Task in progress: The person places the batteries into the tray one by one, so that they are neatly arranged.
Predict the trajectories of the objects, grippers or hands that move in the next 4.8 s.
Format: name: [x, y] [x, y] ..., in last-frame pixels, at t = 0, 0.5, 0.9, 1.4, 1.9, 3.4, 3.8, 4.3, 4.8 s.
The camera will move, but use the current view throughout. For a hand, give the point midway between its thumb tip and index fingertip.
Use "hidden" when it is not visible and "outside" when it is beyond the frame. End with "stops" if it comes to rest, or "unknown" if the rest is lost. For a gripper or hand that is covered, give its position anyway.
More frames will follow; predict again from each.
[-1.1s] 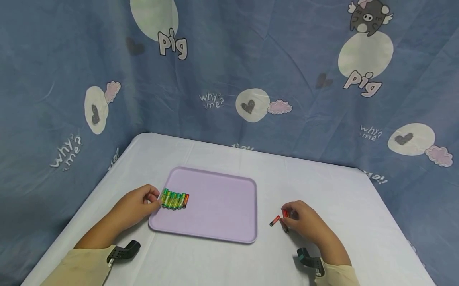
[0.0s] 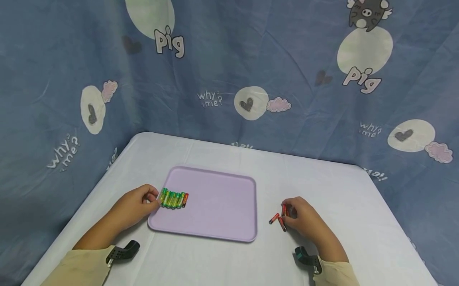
red and black battery: [283, 211] [284, 209] [282, 207] [274, 203] [253, 197] [207, 201] [199, 201] [191, 200] [187, 198]
right hand: [276, 210] [275, 208] [274, 206] [264, 202] [245, 196] [201, 203] [194, 204] [185, 205] [181, 202]

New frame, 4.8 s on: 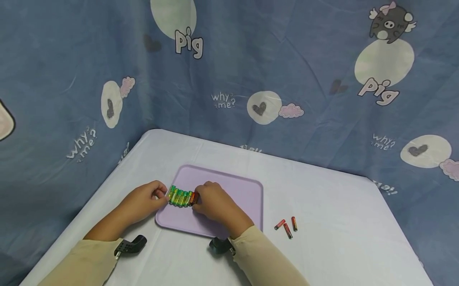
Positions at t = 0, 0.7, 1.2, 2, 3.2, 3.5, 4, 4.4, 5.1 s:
right hand: [189, 201] [193, 203] [206, 203] [238, 201] [273, 206] [282, 209] [278, 223] [276, 227] [278, 230]

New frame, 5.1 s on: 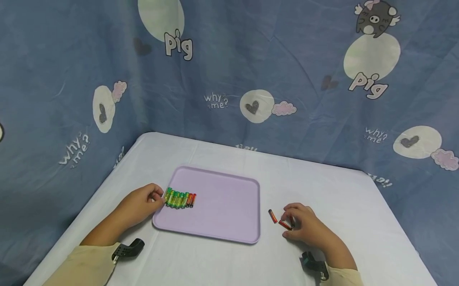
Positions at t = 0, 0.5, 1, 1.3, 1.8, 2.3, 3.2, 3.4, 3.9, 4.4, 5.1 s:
red and black battery: [292, 222] [294, 223] [294, 222] [294, 220] [287, 215] [265, 204] [223, 197] [216, 198] [203, 201] [199, 201] [196, 200]
right hand: [275, 227] [282, 226] [284, 224] [283, 222] [277, 216] [255, 206] [216, 200] [208, 200] [195, 205] [191, 202] [186, 202]

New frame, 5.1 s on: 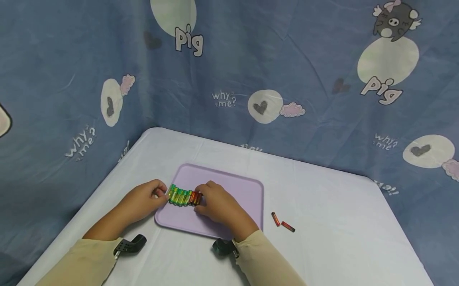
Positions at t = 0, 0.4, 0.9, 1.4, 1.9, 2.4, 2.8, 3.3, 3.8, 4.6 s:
right hand: [190, 200] [192, 200] [206, 199] [231, 196] [253, 201] [261, 215] [266, 220] [269, 222] [267, 218] [265, 215]

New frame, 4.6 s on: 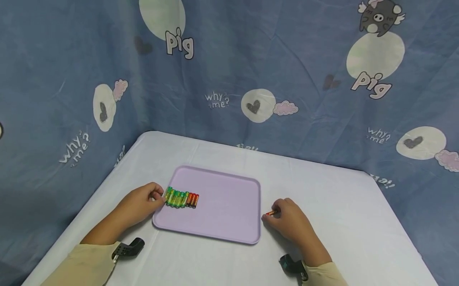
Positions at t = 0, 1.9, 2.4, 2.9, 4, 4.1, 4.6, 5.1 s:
red and black battery: [270, 214] [224, 192] [208, 198] [206, 200] [199, 201] stops
right hand: [261, 213] [215, 193] [200, 201] [200, 201] [195, 203] [194, 202] [194, 201] [228, 202]

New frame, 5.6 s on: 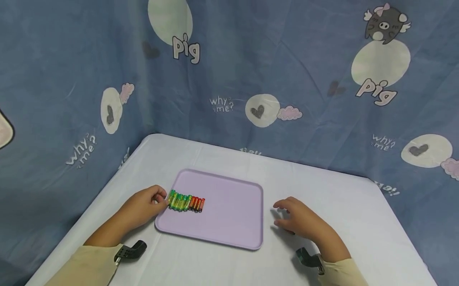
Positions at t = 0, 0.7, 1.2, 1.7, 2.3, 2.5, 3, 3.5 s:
red and black battery: [289, 230] [288, 230] [286, 231] [282, 234] [281, 228] [279, 223] [256, 205] hidden
right hand: [266, 214] [277, 230] [278, 231] [272, 235] [269, 228] [267, 225] [245, 207] unknown

